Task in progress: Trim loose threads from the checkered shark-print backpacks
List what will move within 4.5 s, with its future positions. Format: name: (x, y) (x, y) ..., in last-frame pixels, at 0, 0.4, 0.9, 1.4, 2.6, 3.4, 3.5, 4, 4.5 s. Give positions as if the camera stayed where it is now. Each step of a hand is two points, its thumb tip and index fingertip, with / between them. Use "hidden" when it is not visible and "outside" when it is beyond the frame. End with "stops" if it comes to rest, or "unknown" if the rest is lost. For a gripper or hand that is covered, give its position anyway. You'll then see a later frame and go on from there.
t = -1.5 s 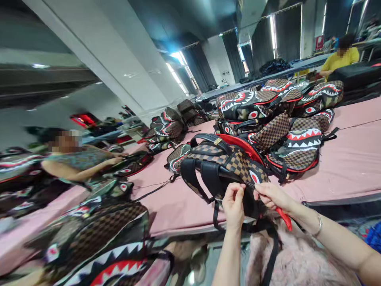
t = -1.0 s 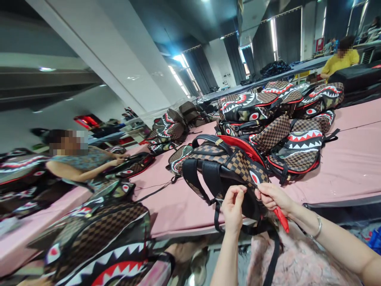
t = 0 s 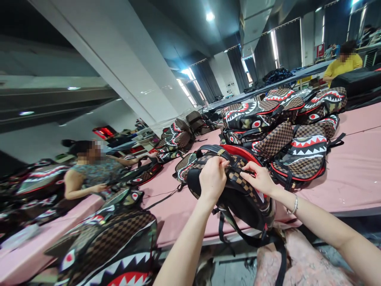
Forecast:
checkered shark-print backpack: (235, 187) (236, 186) (236, 186) (236, 187) (230, 191) (203, 209) (204, 213) (203, 217) (203, 220)
red-handled thread snips: (250, 175) (257, 181) hidden hidden (253, 188) (215, 189) (217, 189) (205, 191) (204, 201)
left hand: (224, 162)/(225, 166) (226, 160)/(231, 167) (235, 164)/(234, 168) (233, 168)/(240, 167) (184, 179)/(192, 184) (215, 222)/(220, 212) (188, 225)/(188, 216) (184, 199)/(188, 200) (182, 201)/(186, 204)
right hand: (242, 174)/(243, 173) (245, 169)/(246, 171) (248, 170)/(250, 172) (248, 170)/(250, 171) (245, 192)/(245, 179) (211, 192)/(204, 189) (214, 192)/(206, 189) (208, 198)/(207, 188) (201, 206)/(205, 202)

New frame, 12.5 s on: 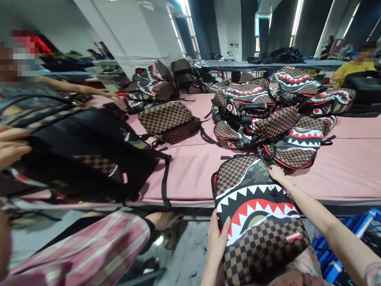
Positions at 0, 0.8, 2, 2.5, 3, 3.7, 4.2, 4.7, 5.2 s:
checkered shark-print backpack: (256, 216) (259, 210) (258, 208) (254, 212) (240, 204) (243, 201) (241, 201) (243, 201) (245, 201)
red-handled thread snips: hidden hidden hidden hidden hidden (308, 230) (294, 209) (299, 200) (291, 196)
left hand: (226, 221)/(217, 212) (258, 173)/(258, 170) (255, 164)/(256, 166) (211, 228)/(215, 224) (225, 237)/(216, 229) (282, 197)/(282, 199) (281, 196)/(282, 198) (274, 199)/(273, 198) (277, 202)/(277, 209)
right hand: (268, 166)/(270, 169) (274, 167)/(273, 163) (272, 164)/(270, 164) (303, 210)/(297, 205) (284, 185)/(281, 187) (297, 212)/(296, 214) (289, 208)/(290, 206) (298, 203)/(294, 199) (294, 197)/(289, 195)

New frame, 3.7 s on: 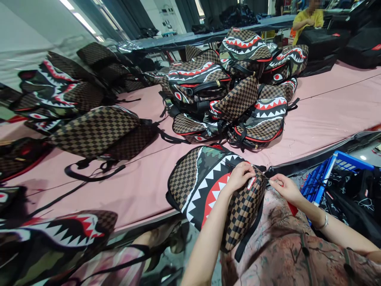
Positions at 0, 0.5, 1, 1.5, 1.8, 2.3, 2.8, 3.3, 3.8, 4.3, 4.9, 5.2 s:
red-handled thread snips: (281, 193) (266, 181) (270, 171) (261, 170) (260, 172) (261, 171) (259, 173) (258, 174) (256, 176) (253, 181) stops
left hand: (254, 174)/(255, 176) (253, 174)/(254, 175) (246, 179)/(245, 178) (250, 181)/(252, 186) (251, 181)/(252, 187) (243, 192)/(245, 197) (252, 202)/(255, 203) (253, 204)/(255, 205) (253, 203)/(255, 205) (253, 204)/(255, 206) (247, 201)/(250, 204) (247, 202)/(250, 204)
right hand: (269, 182)/(270, 183) (261, 181)/(263, 179) (268, 174)/(265, 171) (264, 171)/(260, 170) (262, 170)/(259, 171) (264, 169)/(261, 170) (261, 171)/(259, 172) (259, 173)/(257, 173) (258, 175)/(256, 176) (255, 181)/(253, 181) stops

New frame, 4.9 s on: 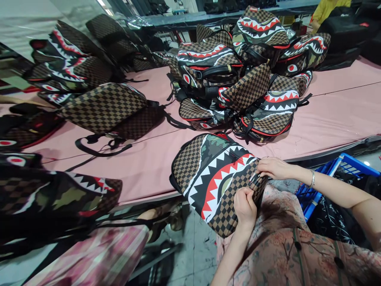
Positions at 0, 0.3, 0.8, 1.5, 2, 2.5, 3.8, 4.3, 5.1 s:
checkered shark-print backpack: (218, 183) (217, 183) (217, 184) (218, 184) (215, 182) (214, 181) (218, 185) (219, 186) (209, 188)
red-handled thread snips: (258, 176) (257, 177) (259, 174) (269, 178) (260, 186) (255, 185) (273, 171) (269, 179) (221, 178)
left hand: (248, 192)/(252, 195) (249, 193)/(252, 196) (246, 189)/(249, 192) (249, 191)/(251, 180) (246, 187)/(249, 182) (246, 187)/(250, 183) unknown
right hand: (260, 176)/(257, 175) (260, 176)/(258, 175) (263, 175)/(259, 173) (267, 182)/(266, 176) (259, 189)/(260, 186) (255, 189)/(257, 185) (265, 161)/(266, 166) (265, 168)/(264, 172) (227, 177)/(207, 160)

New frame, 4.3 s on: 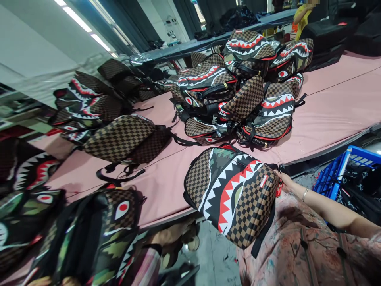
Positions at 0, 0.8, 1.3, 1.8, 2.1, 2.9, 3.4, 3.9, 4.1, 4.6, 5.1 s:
checkered shark-print backpack: (232, 195) (226, 195) (247, 187) (244, 189) (245, 186) (246, 184) (247, 185) (245, 186) stops
red-handled thread snips: (279, 181) (235, 184) (252, 207) (253, 203) (249, 217) (245, 220) (244, 223) (232, 212) (217, 211) (215, 202) (253, 157)
right hand: (273, 171)/(273, 175) (240, 183)/(221, 170) (256, 207)/(251, 204) (252, 208)/(248, 201) (253, 214)/(248, 212) (251, 211)/(248, 214) (248, 217)/(242, 217) (230, 224)/(228, 216) (209, 218)/(213, 215) (213, 211)/(212, 206) (256, 152)/(256, 147)

